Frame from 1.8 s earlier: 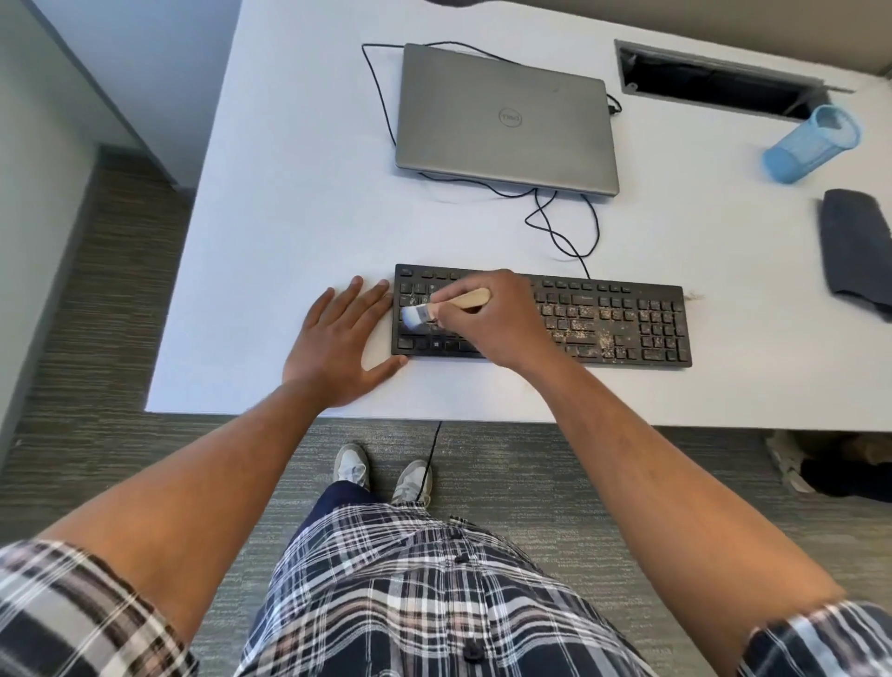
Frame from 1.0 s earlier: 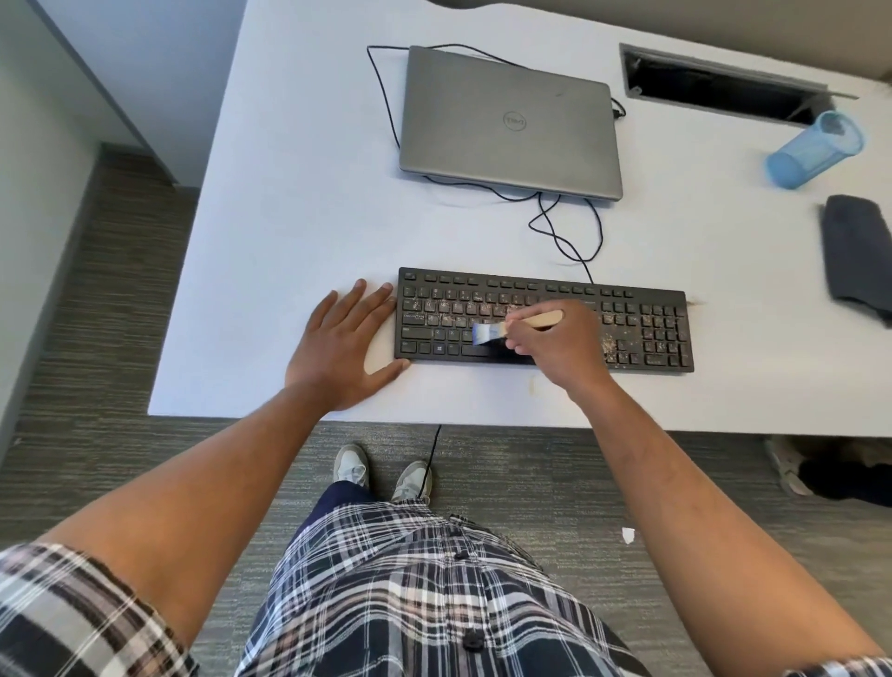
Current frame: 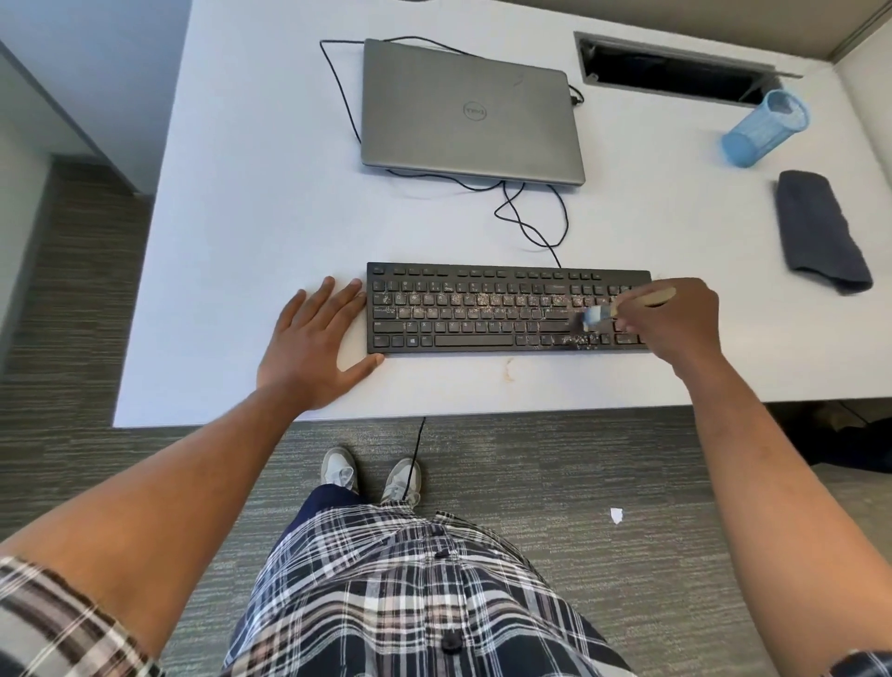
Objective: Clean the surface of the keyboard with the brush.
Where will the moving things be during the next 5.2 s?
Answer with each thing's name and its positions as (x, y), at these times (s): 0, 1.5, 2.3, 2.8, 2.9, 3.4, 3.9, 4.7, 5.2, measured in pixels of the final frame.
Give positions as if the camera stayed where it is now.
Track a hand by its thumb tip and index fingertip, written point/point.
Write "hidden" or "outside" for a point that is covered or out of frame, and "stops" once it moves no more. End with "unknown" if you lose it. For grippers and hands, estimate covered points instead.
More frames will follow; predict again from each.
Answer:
small wooden-handled brush: (627, 306) (424, 301) (409, 319) (475, 312) (428, 307) (510, 321) (578, 320) (469, 304) (491, 300)
right hand: (627, 306)/(618, 303) (421, 305)/(412, 305) (412, 324)/(401, 323) (477, 318)/(470, 319) (431, 311)/(424, 311) (511, 333)/(504, 331) (584, 330)/(576, 331) (470, 311)/(461, 311) (485, 302)/(482, 301)

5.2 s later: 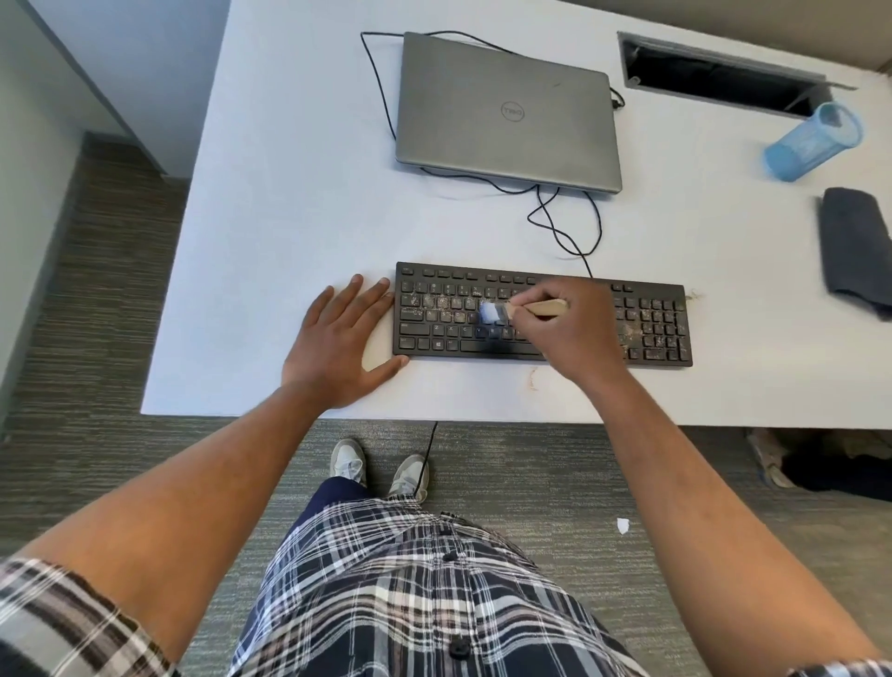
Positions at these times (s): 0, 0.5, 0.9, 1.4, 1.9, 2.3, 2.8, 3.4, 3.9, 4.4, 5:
small wooden-handled brush: (523, 310) (504, 342) (506, 341) (514, 325) (500, 324) (494, 332) (486, 316) (524, 311) (557, 336) (534, 298) (536, 305)
left hand: (401, 353)/(386, 289) (401, 352)/(386, 289) (402, 353)/(388, 292) (400, 353)/(388, 293) (400, 353)/(389, 293) (401, 351)/(388, 292) (401, 352)/(388, 291) (402, 353)/(385, 286) (432, 361)/(390, 272) (434, 351)/(389, 268) (432, 350)/(386, 269)
right hand: (516, 311)/(513, 310) (500, 341)/(500, 338) (502, 340)/(503, 338) (511, 324)/(512, 322) (497, 324)/(496, 320) (490, 332)/(487, 327) (480, 318)/(477, 314) (513, 306)/(521, 302) (555, 326)/(546, 327) (532, 281)/(521, 304) (533, 288)/(525, 317)

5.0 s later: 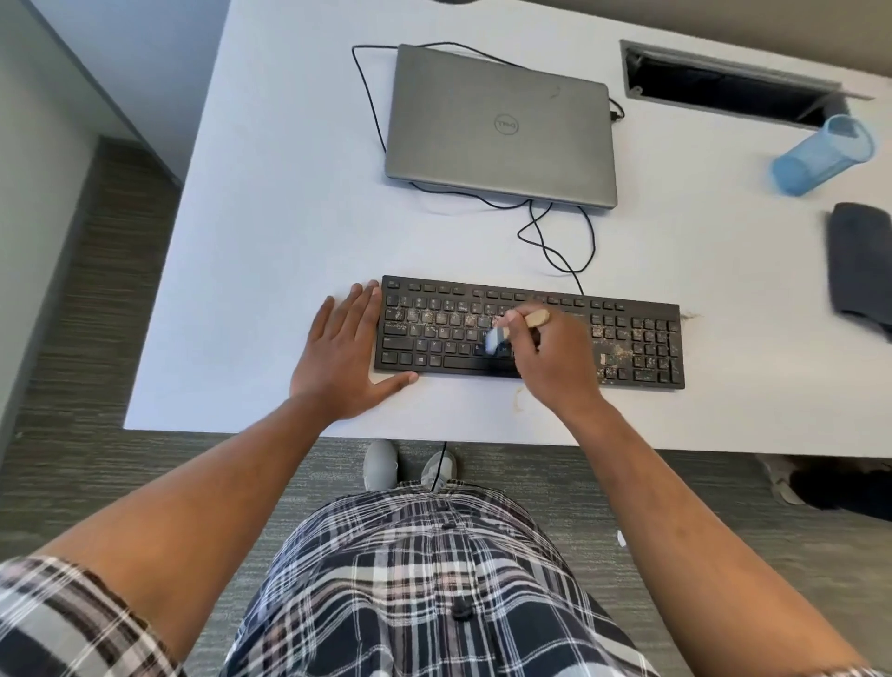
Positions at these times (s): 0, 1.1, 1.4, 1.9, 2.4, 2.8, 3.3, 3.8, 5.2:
small wooden-handled brush: (517, 328) (498, 331) (506, 327) (528, 342) (529, 341) (535, 351) (528, 345) (517, 346) (540, 346)
right hand: (514, 311)/(506, 340) (494, 318)/(487, 332) (501, 315)/(494, 328) (528, 322)/(514, 339) (525, 323)/(518, 337) (530, 329)/(518, 348) (522, 328)/(510, 349) (512, 330)/(502, 340) (534, 334)/(531, 343)

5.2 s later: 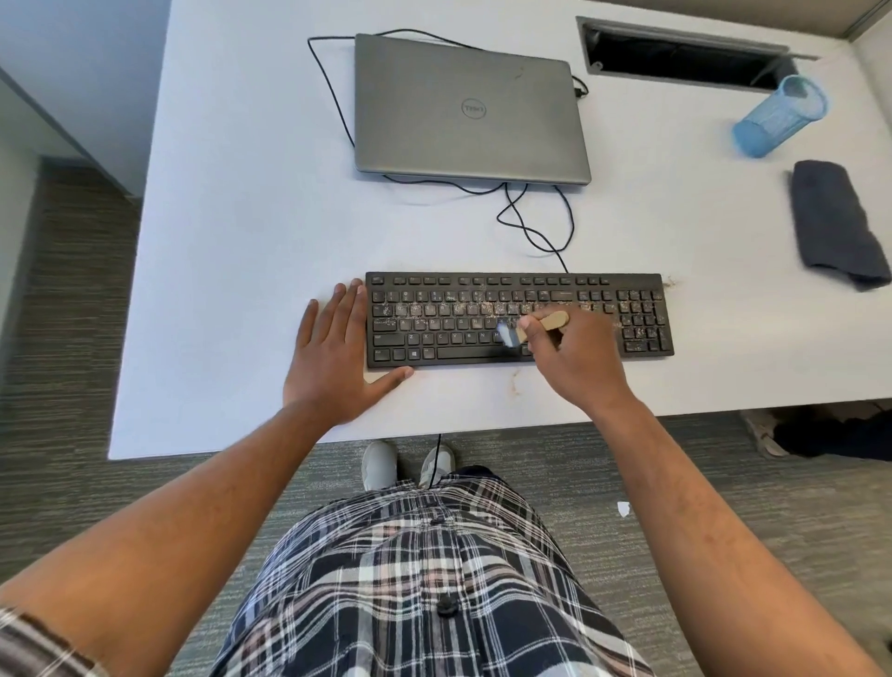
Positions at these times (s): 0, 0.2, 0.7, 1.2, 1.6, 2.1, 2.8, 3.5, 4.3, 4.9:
small wooden-handled brush: (532, 327) (540, 317) (539, 322) (533, 327) (546, 332) (555, 317) (549, 321) (540, 327) (551, 331) (545, 320)
right hand: (526, 315)/(523, 325) (534, 303)/(529, 315) (535, 301)/(524, 322) (527, 312)/(521, 326) (543, 317)/(534, 333) (553, 297)/(546, 309) (545, 304)/(537, 317) (528, 326)/(527, 328) (545, 324)/(540, 332) (539, 320)/(530, 323)

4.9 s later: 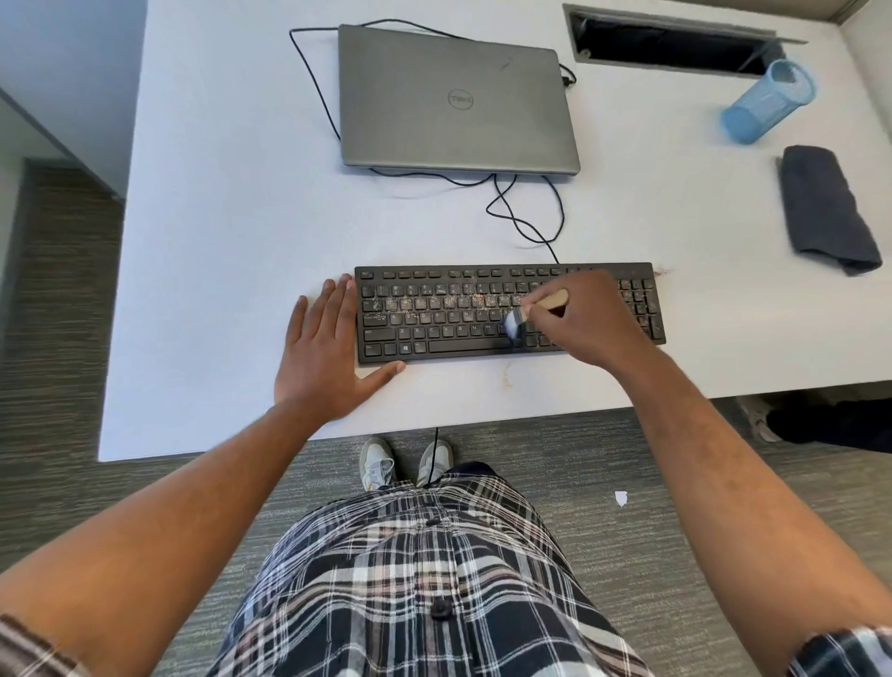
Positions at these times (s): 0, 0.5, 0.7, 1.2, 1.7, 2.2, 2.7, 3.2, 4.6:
small wooden-handled brush: (535, 311) (540, 309) (540, 302) (555, 301) (531, 315) (519, 329) (532, 327) (543, 330) (555, 321)
right hand: (530, 311)/(521, 315) (532, 310)/(524, 313) (533, 299)/(524, 301) (550, 301)/(540, 301) (527, 317)/(517, 316) (521, 338)/(508, 331) (536, 335)/(524, 336) (542, 332)/(536, 335) (550, 322)/(544, 325)

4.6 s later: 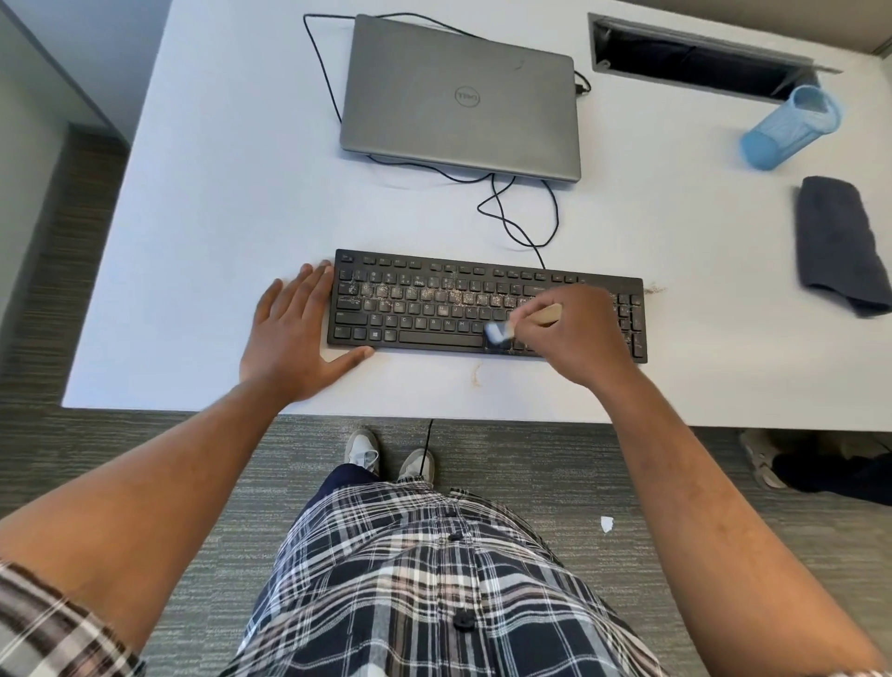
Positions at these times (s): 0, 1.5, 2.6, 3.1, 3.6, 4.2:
small wooden-handled brush: (523, 322) (512, 335) (516, 342) (531, 322) (536, 331) (545, 332)
right hand: (517, 323)/(511, 326) (505, 338)/(498, 342) (511, 341)/(506, 344) (524, 321)/(518, 326) (530, 329)/(524, 336) (539, 333)/(532, 341)

